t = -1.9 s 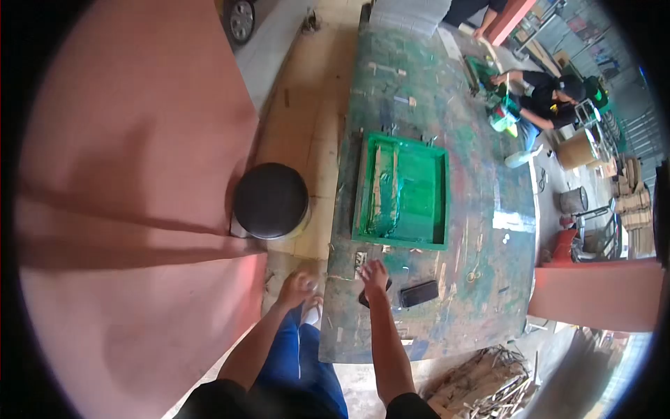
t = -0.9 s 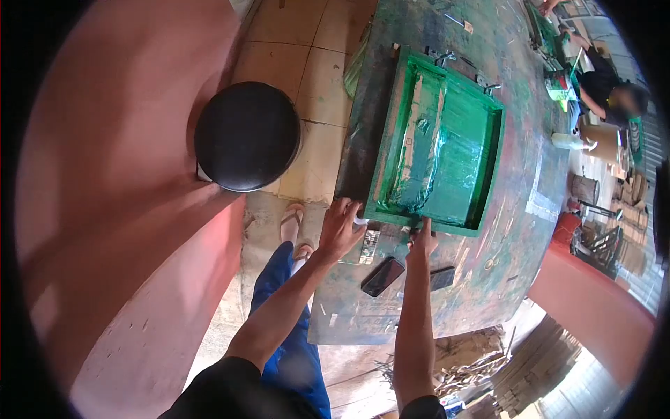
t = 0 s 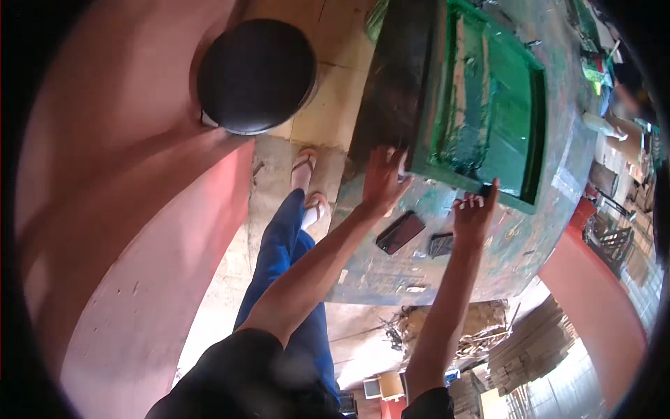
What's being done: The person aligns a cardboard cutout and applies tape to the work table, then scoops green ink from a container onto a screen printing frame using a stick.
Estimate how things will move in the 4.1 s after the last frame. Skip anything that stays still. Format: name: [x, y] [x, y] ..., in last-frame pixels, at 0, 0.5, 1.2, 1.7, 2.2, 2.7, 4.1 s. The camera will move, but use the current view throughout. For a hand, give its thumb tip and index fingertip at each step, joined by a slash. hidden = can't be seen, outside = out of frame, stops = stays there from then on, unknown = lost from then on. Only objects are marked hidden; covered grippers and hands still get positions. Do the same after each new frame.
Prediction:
green screen printing frame: [482, 103] [483, 125] [499, 116] [549, 105] [557, 104] [553, 103] [476, 107]
small white tape roll: [402, 164] [411, 166] [423, 198] [370, 229] [387, 202] [369, 205] [430, 179]
left hand: [410, 179]/[404, 153] [404, 177]/[408, 157] [416, 210]/[423, 186] [371, 240]/[372, 216] [387, 216]/[393, 190] [370, 217]/[375, 195] [343, 230]/[342, 209]
right hand: [498, 182]/[485, 189] [514, 187]/[497, 189] [538, 201]/[515, 197] [608, 188]/[584, 196] [616, 184]/[596, 190] [620, 186]/[593, 196] [475, 185]/[459, 186]

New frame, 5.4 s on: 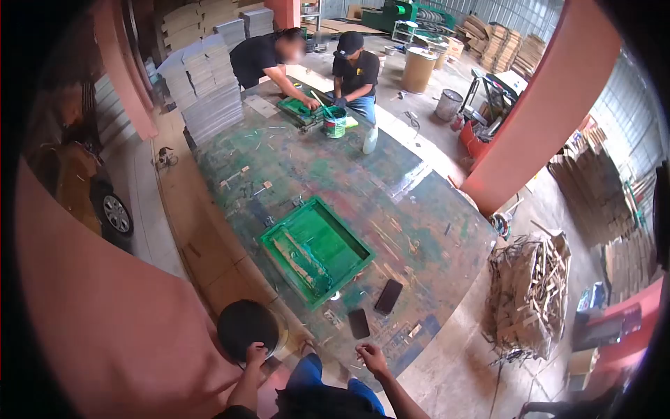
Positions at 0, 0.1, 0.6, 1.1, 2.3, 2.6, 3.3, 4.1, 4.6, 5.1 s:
smaller black smartphone: [359, 324] [359, 324] [358, 320] [359, 320] [417, 296] stops
larger black smartphone: [388, 296] [388, 296] [388, 296] [388, 296] [388, 296] [390, 282] [407, 259] stops
left hand: [266, 350]/[264, 345] [263, 349]/[261, 344] [269, 366]/[270, 360] [282, 351]/[283, 345] [262, 273]/[261, 276] [248, 255]/[247, 259] [238, 253]/[239, 257] [238, 279]/[239, 275] [204, 285]/[205, 284] [189, 236]/[189, 233]
right hand: [357, 348]/[356, 348] [354, 346]/[357, 345] [354, 328]/[375, 319] [358, 326]/[378, 313] [406, 295]/[425, 296] [379, 275]/[402, 274] [394, 260]/[414, 261] [350, 281]/[369, 280] [317, 268]/[331, 263] [287, 275]/[291, 269]

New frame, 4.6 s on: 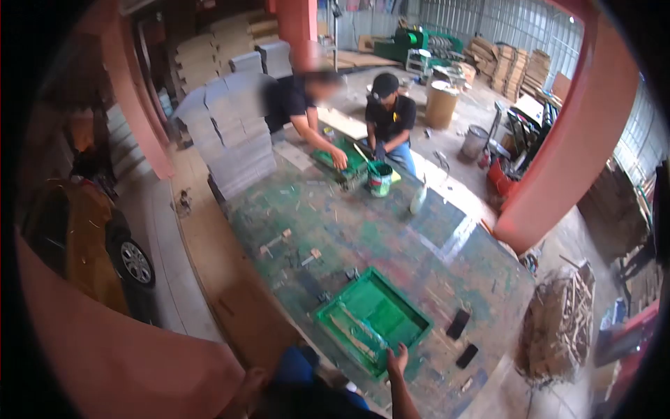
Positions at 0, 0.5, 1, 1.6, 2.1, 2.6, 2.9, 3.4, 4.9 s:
long slotted cardboard cutout: hidden hidden [188, 101] [188, 101] [188, 101] [193, 98] [192, 98] [193, 96] [275, 159]
left hand: [265, 373]/[265, 370] [236, 316]/[235, 312] [208, 277]/[209, 275] [166, 157]/[166, 157] [175, 108]/[175, 112] [182, 113]/[180, 110] [180, 111]/[177, 106] [181, 109]/[179, 105] [226, 179]/[223, 176]
right hand: [388, 350]/[400, 343] [350, 353]/[354, 346] [287, 296]/[294, 293] [295, 280]/[300, 280] [260, 258]/[267, 259] [272, 278]/[279, 280] [273, 276]/[279, 276] [274, 284]/[281, 284] [277, 183]/[281, 168]

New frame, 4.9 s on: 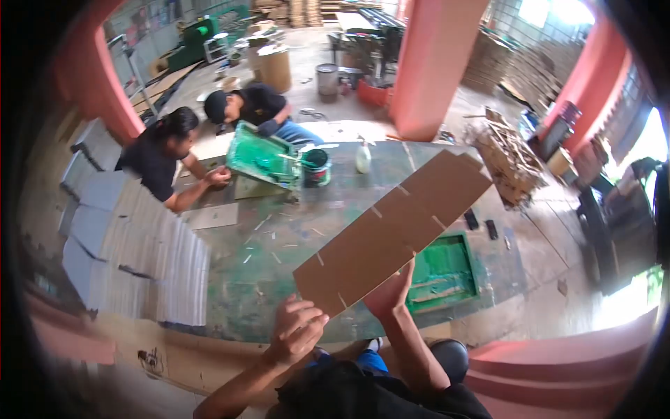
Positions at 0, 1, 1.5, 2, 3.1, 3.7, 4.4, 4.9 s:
green screen printing frame: [442, 272] [442, 272] [442, 272] [442, 272] [442, 272] [442, 272] [445, 260] [450, 259]
long slotted cardboard cutout: [393, 233] [323, 310] [349, 306] [378, 286] [431, 299] [507, 293] [544, 239] [535, 242]
left hand: [320, 322]/[321, 323] [306, 313]/[302, 299] [297, 307]/[300, 302] [326, 306]/[323, 301] [332, 330]/[313, 314] [374, 331]/[371, 320] [479, 271]/[483, 268] [480, 261]/[482, 261]
right hand: [415, 252]/[372, 236] [350, 324]/[338, 309] [378, 308]/[374, 297] [394, 299]/[404, 278] [490, 316]/[493, 314] [536, 303]/[541, 294] [554, 266]/[556, 262] [553, 265]/[556, 263]

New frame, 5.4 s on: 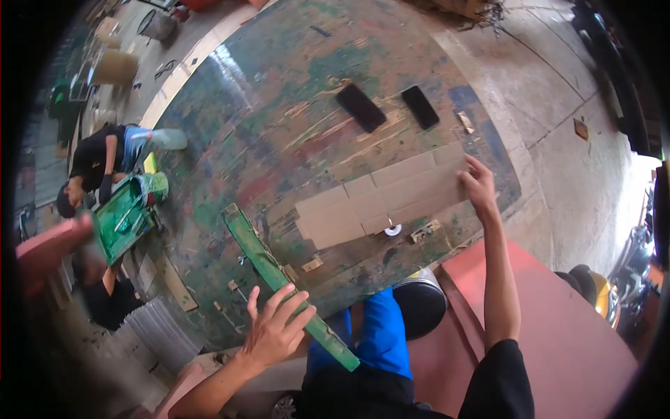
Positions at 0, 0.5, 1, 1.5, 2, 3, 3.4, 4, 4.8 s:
green screen printing frame: [285, 285] [256, 293] [258, 295] [259, 296] [258, 298] [260, 298] [261, 299] [262, 300] [267, 298]
long slotted cardboard cutout: [382, 196] [317, 221] [320, 223] [322, 225] [318, 226] [323, 227] [318, 228] [322, 229] [365, 205]
left hand: [300, 328]/[311, 313] [275, 340]/[284, 332] [277, 338]/[284, 332] [277, 339]/[284, 333] [277, 339]/[284, 332] [270, 341]/[284, 333] [271, 342]/[284, 332] [274, 341]/[286, 332] [278, 338]/[291, 328]
right hand: [461, 175]/[460, 157] [379, 189]/[378, 174] [382, 194]/[384, 178] [384, 198]/[387, 181] [379, 199]/[384, 179] [327, 224]/[316, 207] [371, 204]/[381, 176] [371, 210]/[376, 186] [385, 231]/[397, 206]

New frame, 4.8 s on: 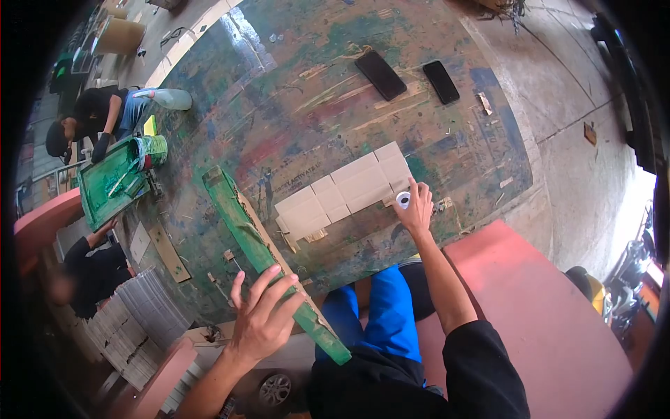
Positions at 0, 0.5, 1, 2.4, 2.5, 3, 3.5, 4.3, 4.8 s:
green screen printing frame: [272, 264] [316, 216] [325, 202] [320, 211] stops
small white tape roll: [404, 200] [433, 202] [437, 202] hidden hidden hidden hidden hidden hidden
long slotted cardboard cutout: [343, 192] [343, 192] [343, 192] [392, 165] [392, 165] [390, 164] [388, 165] [383, 166] [380, 163]
left hand: [283, 311]/[299, 299] [373, 240]/[383, 222] [400, 196]/[398, 189] [344, 278]/[344, 261] [340, 281]/[340, 264] [332, 285]/[332, 271] outside outside outside
right hand: [398, 202]/[413, 177] [429, 200]/[446, 183] [432, 201]/[449, 185] [400, 179]/[408, 163] [401, 179]/[408, 164] [400, 180]/[408, 163] [399, 179]/[407, 162] [393, 178]/[404, 160] [387, 179]/[399, 162]

